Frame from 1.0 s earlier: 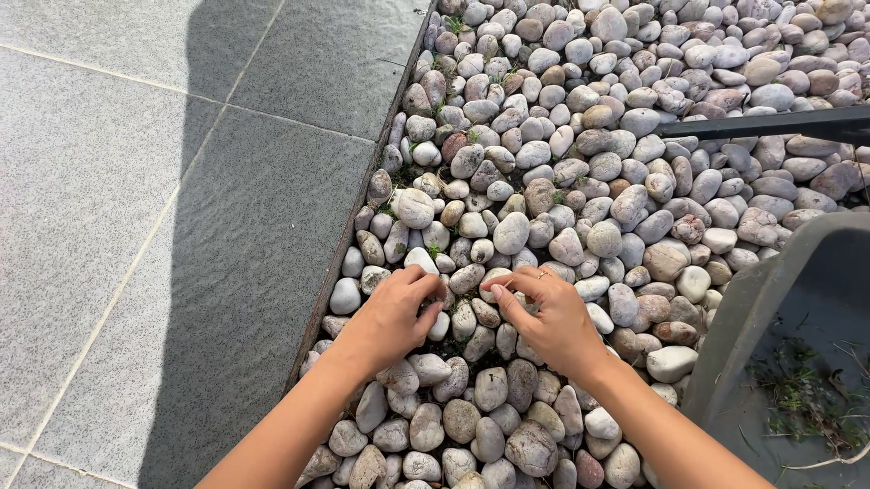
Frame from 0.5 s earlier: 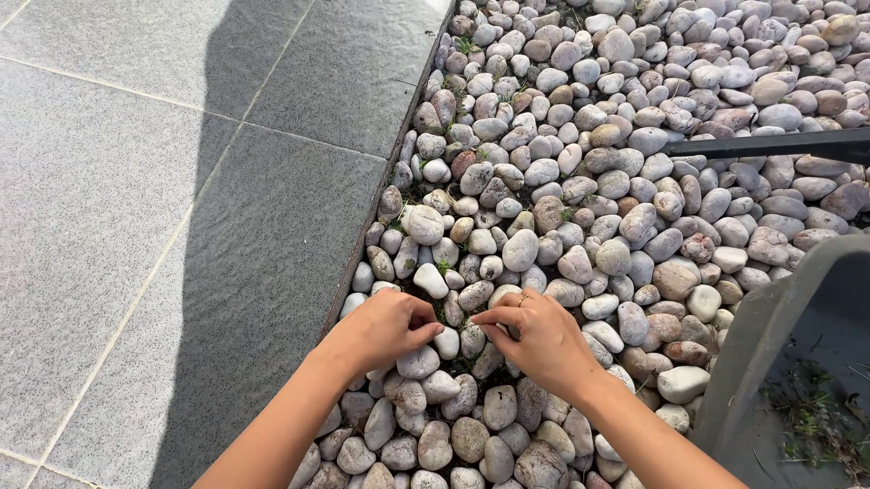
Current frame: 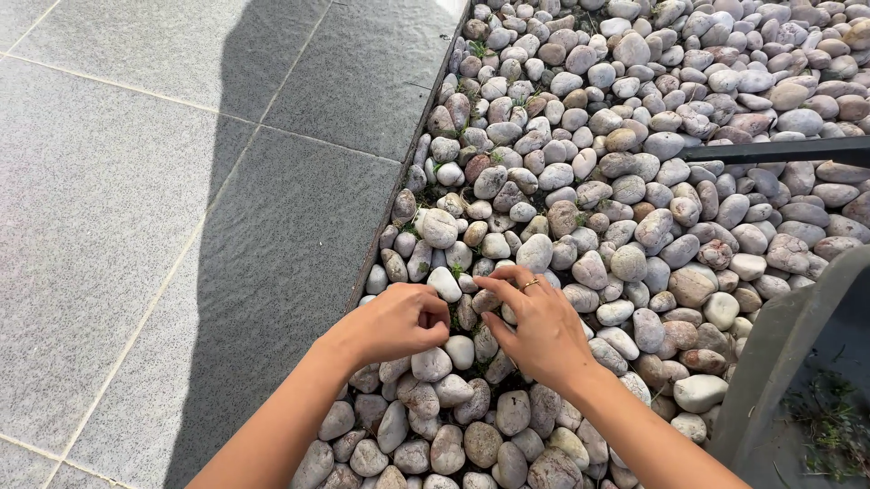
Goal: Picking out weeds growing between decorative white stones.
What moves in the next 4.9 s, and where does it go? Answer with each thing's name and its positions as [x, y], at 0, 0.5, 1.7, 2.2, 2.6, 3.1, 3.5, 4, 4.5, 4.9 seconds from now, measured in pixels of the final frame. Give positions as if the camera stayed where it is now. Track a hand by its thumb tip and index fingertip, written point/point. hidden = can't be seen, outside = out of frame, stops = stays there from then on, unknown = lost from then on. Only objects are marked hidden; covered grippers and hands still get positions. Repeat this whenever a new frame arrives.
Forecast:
smooth white stone: [443, 284] [444, 287] [406, 335] stops
speckled brownish stone: [485, 300] [464, 311] [474, 306] [515, 285] [513, 285] [521, 281] [518, 280] stops
left hand: [442, 334]/[442, 329] [428, 300]/[440, 286] [427, 312]/[425, 306] [448, 309]/[456, 299] [449, 307]/[452, 297] [455, 294]/[450, 287] [453, 320]/[459, 311] [447, 329]/[457, 322] [451, 303]/[448, 292] [449, 327]/[463, 317]
right hand: [489, 318]/[477, 285] [485, 328]/[477, 310] [474, 323]/[481, 291] [509, 292]/[506, 277] [509, 300]/[499, 276] [514, 293]/[514, 250] [511, 295]/[508, 259] [480, 330]/[482, 311] [472, 327]/[486, 319] [481, 311]/[500, 305]

